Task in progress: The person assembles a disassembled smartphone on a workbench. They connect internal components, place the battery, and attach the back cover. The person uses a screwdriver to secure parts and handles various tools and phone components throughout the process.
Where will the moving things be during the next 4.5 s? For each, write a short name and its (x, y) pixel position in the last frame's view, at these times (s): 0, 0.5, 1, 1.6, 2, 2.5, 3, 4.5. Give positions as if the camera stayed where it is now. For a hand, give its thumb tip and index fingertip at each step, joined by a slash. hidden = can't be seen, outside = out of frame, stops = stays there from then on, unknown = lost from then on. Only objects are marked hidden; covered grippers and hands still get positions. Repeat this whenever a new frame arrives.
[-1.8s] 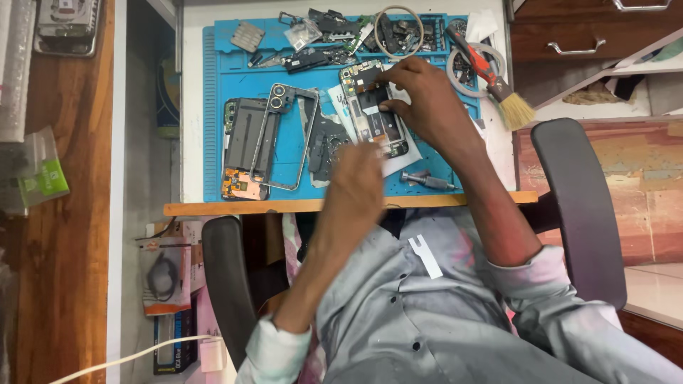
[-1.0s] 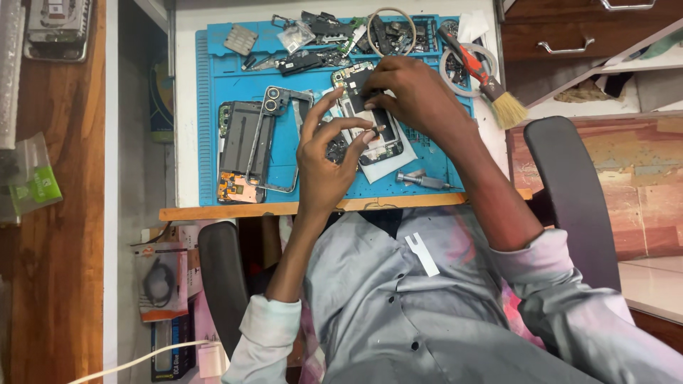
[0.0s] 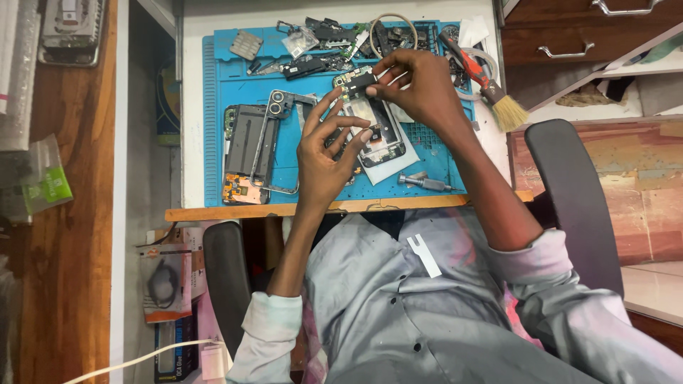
left hand: (369, 134)/(365, 125) (379, 130)/(360, 97) (383, 140)/(348, 73) (378, 130)/(332, 66) (373, 122)/(335, 67) (380, 136)/(334, 68) (377, 139)/(335, 71) (356, 110)/(349, 87)
right hand: (372, 92)/(380, 74) (371, 72)/(378, 67) (376, 76)/(380, 65) (375, 84)/(378, 68) (376, 112)/(377, 70) (367, 105)/(375, 71) (371, 101)/(373, 69) (368, 97)/(365, 85)

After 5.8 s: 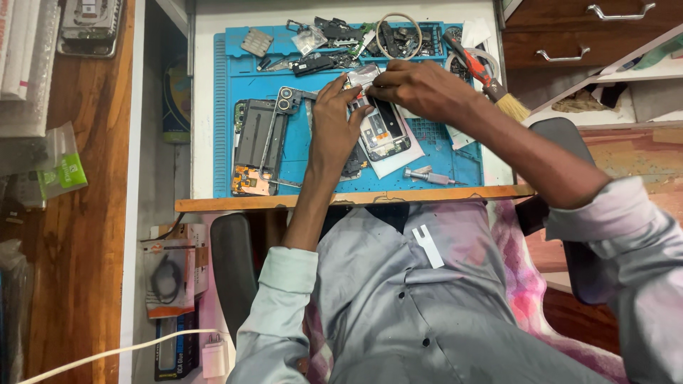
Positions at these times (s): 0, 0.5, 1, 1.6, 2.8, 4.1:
open smartphone chassis with circuit board: (377, 114) (376, 116) (377, 115) (377, 113) (378, 130) (395, 176)
left hand: (372, 110)/(360, 87) (370, 112)/(359, 87) (371, 110)/(359, 91) (373, 110)/(357, 98) (334, 119)/(384, 81) (396, 211)/(373, 173)
right hand: (389, 94)/(370, 86) (399, 91)/(371, 90) (388, 94)/(370, 89) (379, 95)/(370, 86) (392, 122)/(389, 63) (407, 156)/(416, 142)

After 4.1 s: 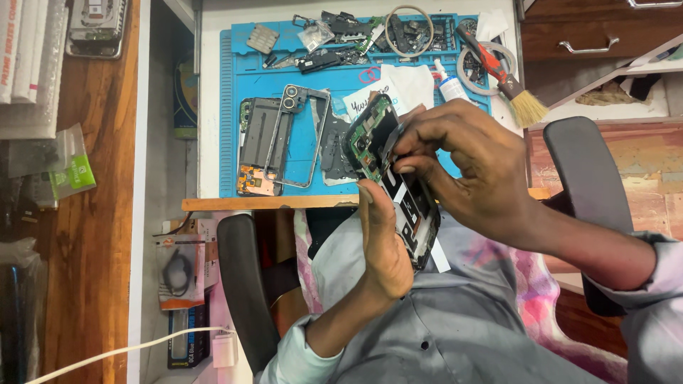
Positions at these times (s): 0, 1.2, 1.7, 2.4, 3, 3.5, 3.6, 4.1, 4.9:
open smartphone chassis with circuit board: (393, 179) (396, 190) (392, 194) (380, 188) (398, 193) (398, 196) (398, 196) (401, 197) (405, 199)
left hand: (395, 214)/(372, 176) (402, 217)/(370, 176) (396, 217)/(367, 171) (360, 199)/(384, 159) (393, 231)/(372, 190) (401, 226)/(373, 191) (394, 228)/(374, 188) (377, 202)/(414, 172) (378, 187)/(421, 168)
right hand: (403, 159)/(412, 145) (405, 183)/(398, 166) (406, 180)/(392, 169) (402, 184)/(387, 170) (407, 172)/(417, 151) (407, 177)/(413, 155) (402, 179)/(410, 159) (413, 167)/(412, 163) (415, 166)/(420, 158)

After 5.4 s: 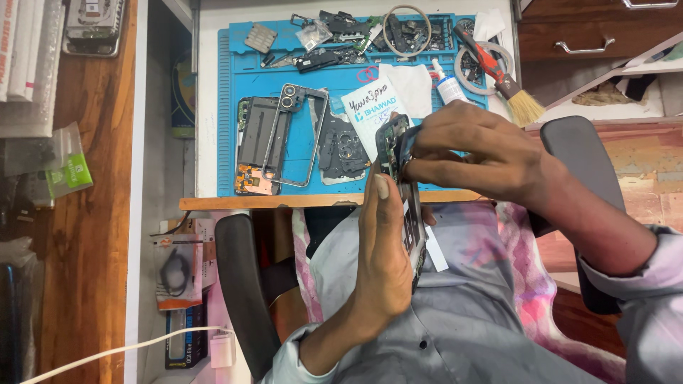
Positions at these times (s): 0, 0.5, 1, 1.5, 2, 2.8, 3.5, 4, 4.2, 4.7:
open smartphone chassis with circuit board: (403, 198) (402, 197) (394, 197) (393, 196) (396, 198) (391, 198) stops
left hand: (376, 179)/(420, 184) (378, 184)/(415, 173) (362, 182)/(404, 156) (367, 185)/(404, 151) (398, 209)/(382, 163) (412, 214)/(367, 171) (361, 182)/(404, 161) (361, 178)/(398, 149) (362, 182)/(402, 146) (399, 209)/(368, 173)
right hand: (425, 176)/(410, 161) (417, 164)/(414, 156) (400, 172)/(407, 143) (400, 167)/(405, 136) (421, 165)/(400, 163) (401, 168)/(396, 146) (401, 173)/(397, 153) (404, 172)/(400, 155) (403, 170)/(400, 154) (401, 179)/(393, 161)

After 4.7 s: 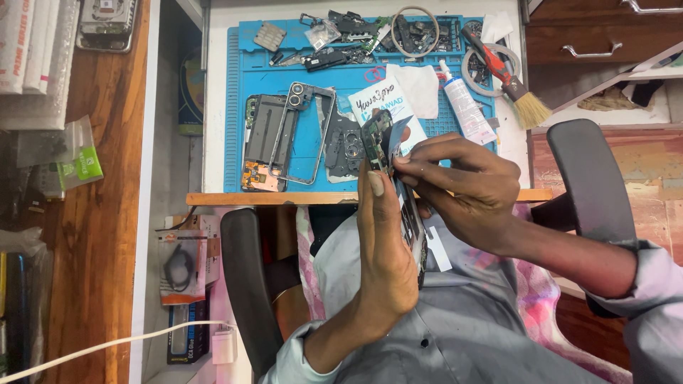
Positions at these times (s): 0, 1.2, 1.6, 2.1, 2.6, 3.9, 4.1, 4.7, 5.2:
open smartphone chassis with circuit board: (398, 197) (392, 198) (396, 202) (403, 214) (411, 215) (412, 216) (413, 214) (411, 217) (376, 249)
left hand: (406, 207)/(377, 170) (361, 206)/(378, 172) (352, 198)/(401, 178) (339, 186)/(429, 176) (352, 190)/(441, 183) (357, 178)/(448, 172) (359, 176)/(444, 181) (360, 185)/(443, 184) (327, 222)/(384, 215)
right hand: (408, 178)/(401, 160) (412, 177)/(405, 159) (420, 194)/(408, 164) (441, 168)/(455, 91) (423, 205)/(405, 117) (423, 189)/(410, 133) (420, 185)/(415, 134) (416, 192)/(412, 144) (378, 212)/(368, 174)

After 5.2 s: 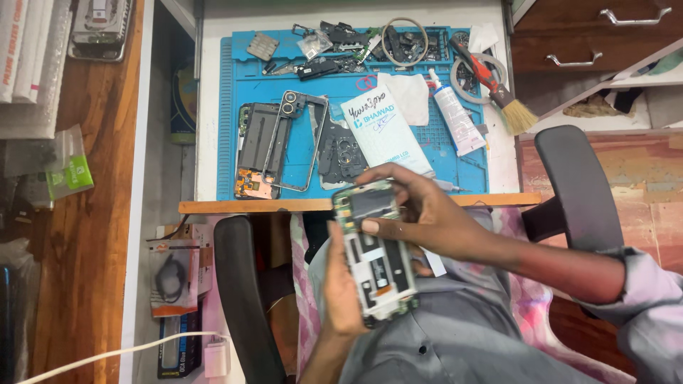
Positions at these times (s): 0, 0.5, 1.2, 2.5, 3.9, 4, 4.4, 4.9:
open smartphone chassis with circuit board: (376, 253) (308, 244) (344, 247) (401, 270) (368, 208) (367, 205) (367, 197) (353, 183)
white packet with handwriting and teal logo: (385, 133) (395, 116) (374, 117) stops
gray phone battery: hidden hidden hidden hidden (495, 0) (495, 58) (459, 177) (380, 205)
left hand: (326, 226)/(383, 219) (255, 230)/(304, 189) (301, 226)/(346, 197) (374, 234)/(419, 226) (325, 173)/(403, 155) (318, 173)/(395, 152) (326, 180)/(375, 146) (306, 188)/(361, 144)
right hand: (378, 216)/(367, 179) (411, 144)/(421, 81) (493, 77)/(506, 62) (414, 127)/(433, 98) outside (574, 21)/(487, 44) (467, 172)/(449, 141) (396, 193)/(394, 166)

